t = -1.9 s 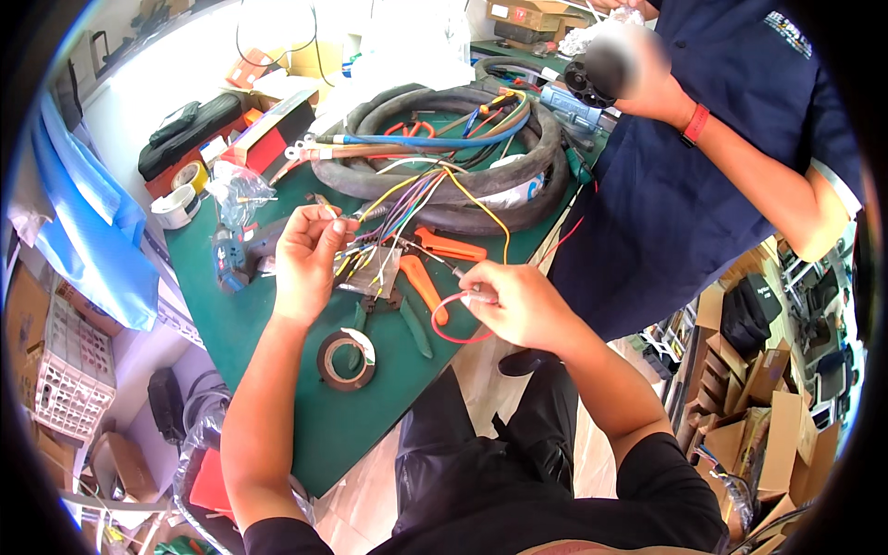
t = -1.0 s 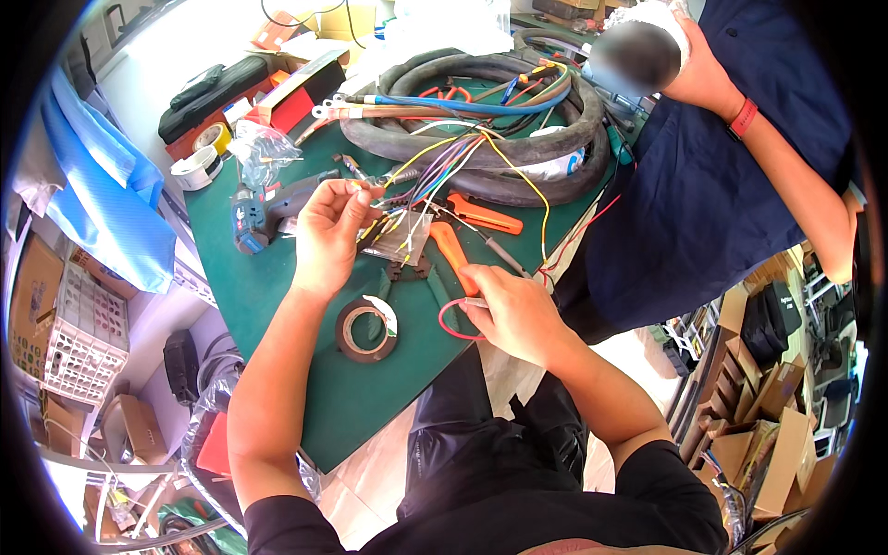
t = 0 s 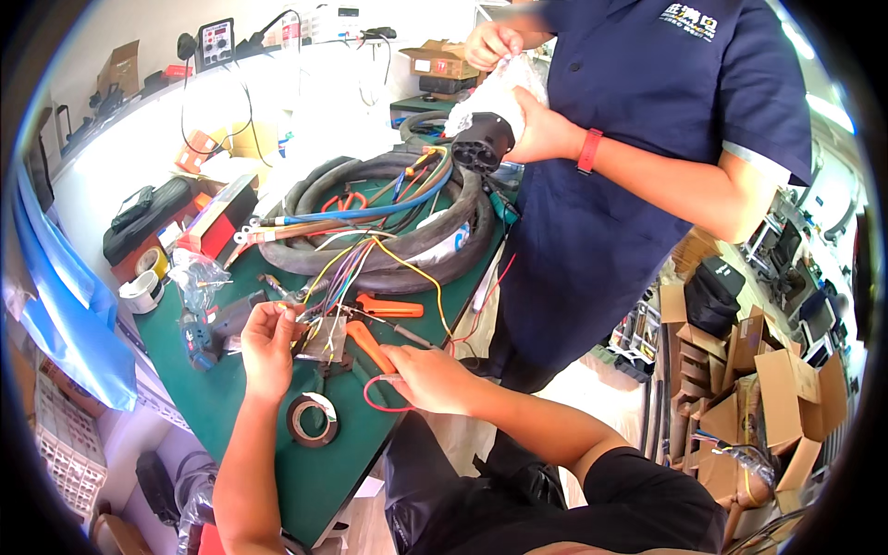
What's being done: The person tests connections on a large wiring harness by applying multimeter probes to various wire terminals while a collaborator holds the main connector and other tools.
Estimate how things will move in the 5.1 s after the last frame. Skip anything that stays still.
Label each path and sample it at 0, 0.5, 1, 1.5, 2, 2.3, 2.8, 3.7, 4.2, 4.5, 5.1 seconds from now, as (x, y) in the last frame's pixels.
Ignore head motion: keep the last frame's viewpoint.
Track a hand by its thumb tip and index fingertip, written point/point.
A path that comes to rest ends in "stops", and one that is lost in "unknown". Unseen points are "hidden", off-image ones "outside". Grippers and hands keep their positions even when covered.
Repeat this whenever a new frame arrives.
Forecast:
multimeter probe with red lead: (394, 377) (388, 377) (388, 374) (388, 376) (388, 377) (389, 376) (386, 375) (464, 381) (420, 322) (397, 325) (405, 335)
yellow wire with pin terminal: (327, 266) (321, 270) (325, 270) (322, 270) (323, 271) (323, 271) (321, 270) (316, 273) (312, 270) (302, 270) (302, 272)
left hand: (289, 310)/(289, 312) (289, 311)/(289, 312) (294, 309)/(293, 313) (294, 311)/(293, 312) (295, 312)/(294, 313) (292, 311)/(293, 308) (287, 309)/(291, 302) (276, 301)/(278, 301) (275, 302)/(276, 299) (269, 304)/(271, 302) (295, 323)/(284, 309)
right hand: (395, 382)/(385, 349) (390, 379)/(384, 350) (387, 375)/(392, 361) (386, 375)/(392, 361) (386, 375)/(390, 360) (385, 376)/(391, 360) (380, 380)/(383, 355) (489, 346)/(454, 364) (406, 313)/(398, 307) (388, 320)/(377, 309) (386, 334)/(383, 324)

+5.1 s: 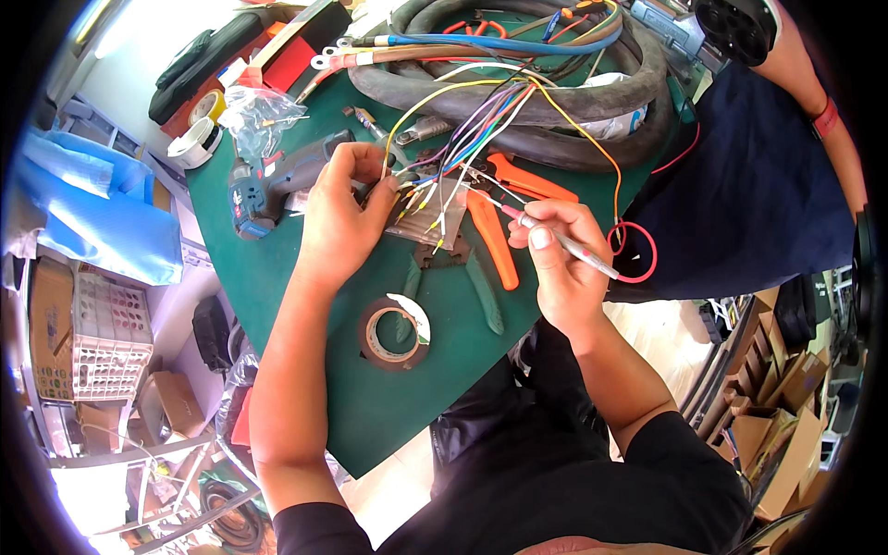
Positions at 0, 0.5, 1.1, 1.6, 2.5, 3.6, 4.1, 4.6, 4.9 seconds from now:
yellow wire with pin terminal: (416, 108) (449, 86) (437, 89) (435, 102) (434, 107) (428, 104) (427, 111) (414, 117) (417, 121)
bundle of thin multicolored wires: (473, 135) (487, 123) (452, 108) (441, 119) (448, 117) (446, 122) (444, 128) (434, 133) (436, 133)
left hand: (396, 181)/(381, 158) (468, 200)/(429, 151) (399, 151)/(374, 149) (369, 165)/(374, 171) (380, 176)/(384, 177) (369, 167)/(369, 154) (384, 176)/(377, 157) (370, 185)/(366, 162) (374, 190)/(364, 172)
right hand: (536, 232)/(532, 212) (530, 226)/(526, 217) (532, 216)/(523, 211) (528, 221)/(520, 216) (515, 233)/(512, 230) (533, 230)/(524, 223) (536, 230)/(528, 224) (544, 227)/(533, 222) (545, 231)/(536, 221)

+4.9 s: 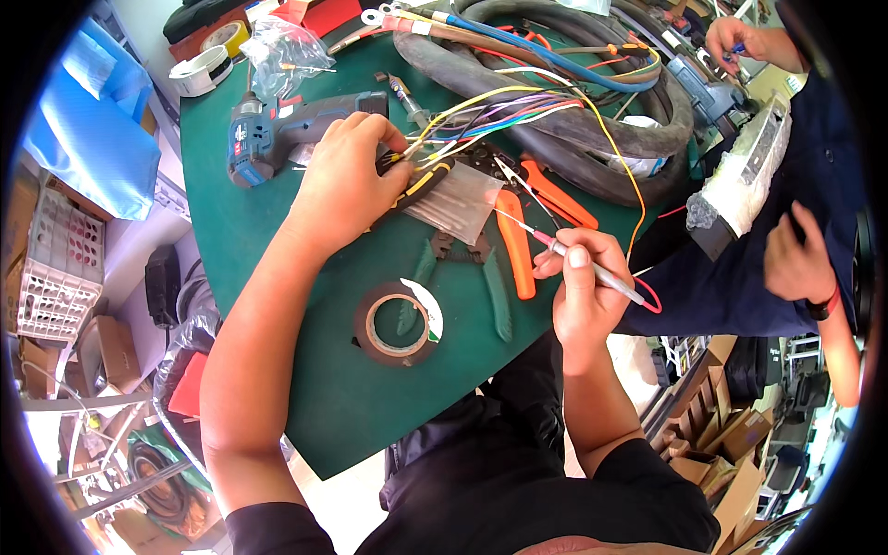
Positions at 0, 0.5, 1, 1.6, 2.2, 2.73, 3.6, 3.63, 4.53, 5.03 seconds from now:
multimeter probe with red lead: (592, 268) (603, 267) (637, 192) (570, 138) (532, 127) (495, 86) (562, 202) (565, 196) (546, 194) (543, 197)
yellow wire with pin terminal: (465, 104) (460, 88) (493, 120) (495, 121) (466, 133) (453, 104) (488, 128) (491, 121) (503, 134) (504, 135)
bundle of thin multicolored wires: (486, 122) (525, 104) (525, 104) (525, 104) (525, 104) (525, 104) (458, 77) (471, 69) (494, 71) (482, 64)
left hand: (398, 162)/(391, 141) (380, 103)/(381, 91) (414, 109)/(413, 90) (426, 115)/(439, 119) (397, 111)/(409, 123) (372, 80)/(391, 87) (467, 177)/(470, 183) (461, 171)/(466, 176) (438, 151)/(443, 164) unknown
right hand: (573, 248)/(564, 236) (599, 254)/(580, 235) (611, 186)/(610, 144) (557, 121)/(531, 106) (504, 201)/(499, 174) (517, 175)/(504, 161) (445, 72)/(446, 77) (443, 54)/(442, 65) (482, 45)/(472, 54) (477, 39)/(461, 52)

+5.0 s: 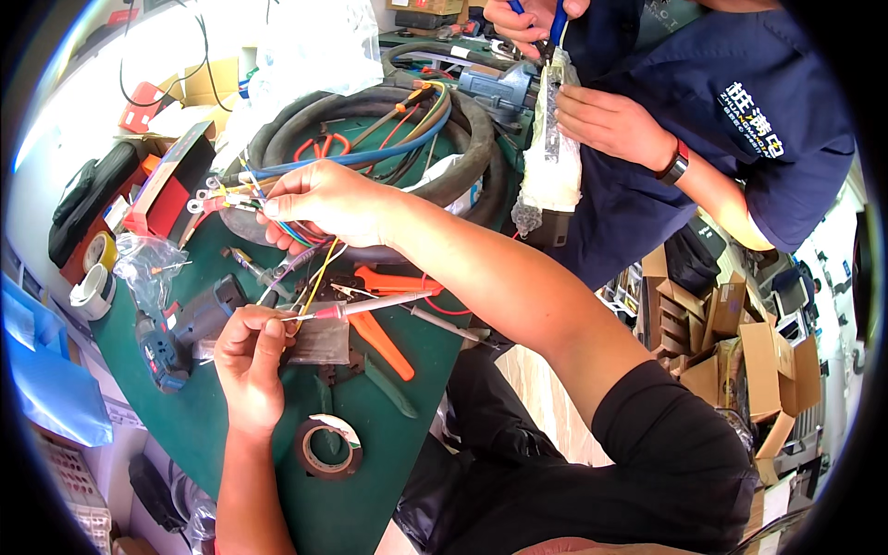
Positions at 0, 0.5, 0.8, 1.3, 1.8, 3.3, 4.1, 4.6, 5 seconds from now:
multimeter probe with red lead: (371, 305) (372, 307) (372, 306) (377, 305) (377, 313) (396, 314) (422, 333) (424, 340) (411, 329)
yellow wire with pin terminal: (320, 276) (321, 275) (322, 275) (328, 273) (320, 279) (321, 300) (337, 291) (349, 313) (332, 289)
bundle of thin multicolored wires: (282, 222) (284, 224) (284, 223) (293, 217) (297, 221) (291, 262) (291, 211) (301, 283) (274, 248)
right hand: (267, 207)/(263, 220) (269, 207)/(265, 220) (270, 206)/(266, 219) (280, 203)/(272, 214) (277, 200)/(276, 212) (331, 292)/(301, 270) (280, 222)/(293, 224) (320, 296)/(313, 275) (278, 257)/(285, 259)

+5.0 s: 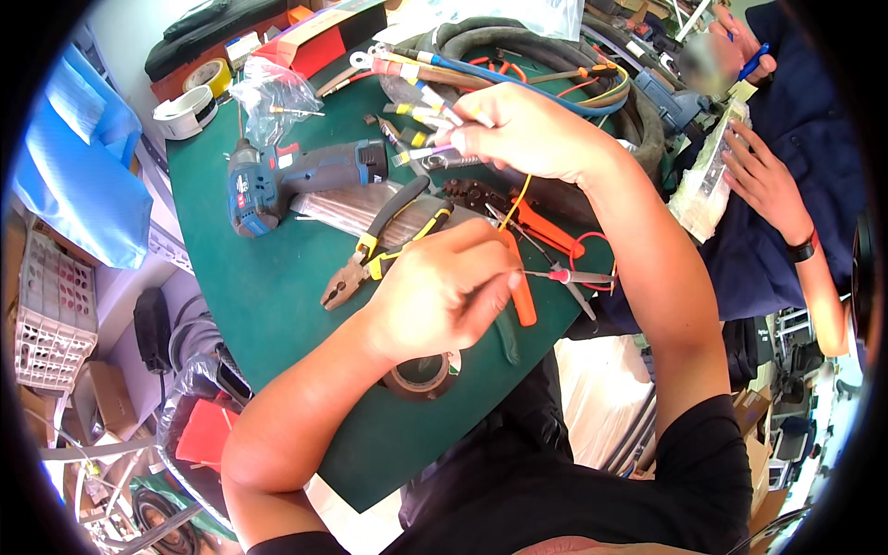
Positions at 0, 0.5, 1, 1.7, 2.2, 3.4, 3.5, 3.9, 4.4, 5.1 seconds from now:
multimeter probe with red lead: (580, 277) (557, 234) (564, 237) (550, 238) (516, 229) (524, 219) (533, 217) (510, 209) (489, 207) (451, 186)
multimeter probe with black lead: (576, 294) (576, 294) (576, 294) (576, 294) (576, 294) (576, 294) (576, 294) (569, 291) (562, 288) (542, 271)
yellow wire with pin terminal: (518, 201) (517, 190) (522, 195) (469, 208) (480, 196) (490, 191) (490, 186) (508, 175) (498, 153) (465, 140)
bundle of thin multicolored wires: (450, 133) (508, 120) (492, 121) (441, 166) (425, 125) (465, 91) (460, 125) (514, 163) stops
left hand: (505, 277)/(510, 273) (455, 212)/(462, 218) (461, 217)/(469, 224) (447, 215)/(452, 215) (421, 196)/(430, 209) (422, 191)/(435, 191) (427, 188)/(436, 189) (419, 186)/(431, 187) (374, 175)/(391, 176) (349, 168)/(365, 164)
right hand: (456, 143)/(457, 149) (505, 97)/(484, 105) (501, 140)/(472, 117) (481, 206)/(453, 168) (448, 154)/(454, 140) (473, 118)/(484, 114) (490, 131)/(494, 103) (515, 231)/(524, 199) (611, 340)/(620, 331) (555, 306)/(572, 288)

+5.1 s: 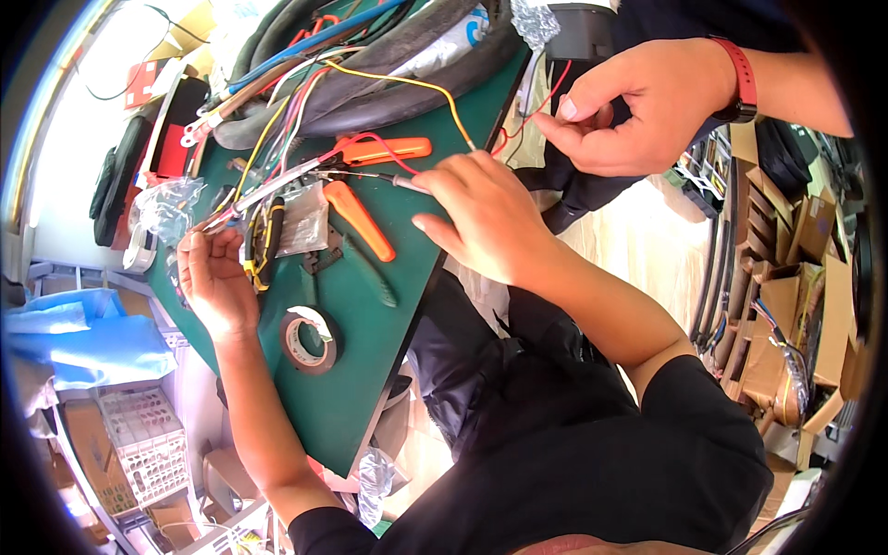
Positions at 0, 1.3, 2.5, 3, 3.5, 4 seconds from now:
multimeter probe with red lead: (277, 182) (284, 177) (315, 186) (336, 193) (328, 204) (318, 194)
multimeter probe with black lead: (415, 186) (579, 149) hidden (562, 155) (561, 157) (558, 162)
left hand: (194, 240)/(201, 229) (201, 237)/(208, 226) (225, 238)/(233, 228) (231, 249)/(241, 237) (217, 248)/(230, 238) (212, 244)/(223, 231)
right hand: (429, 217)/(428, 192) (581, 183)/(562, 171) unknown

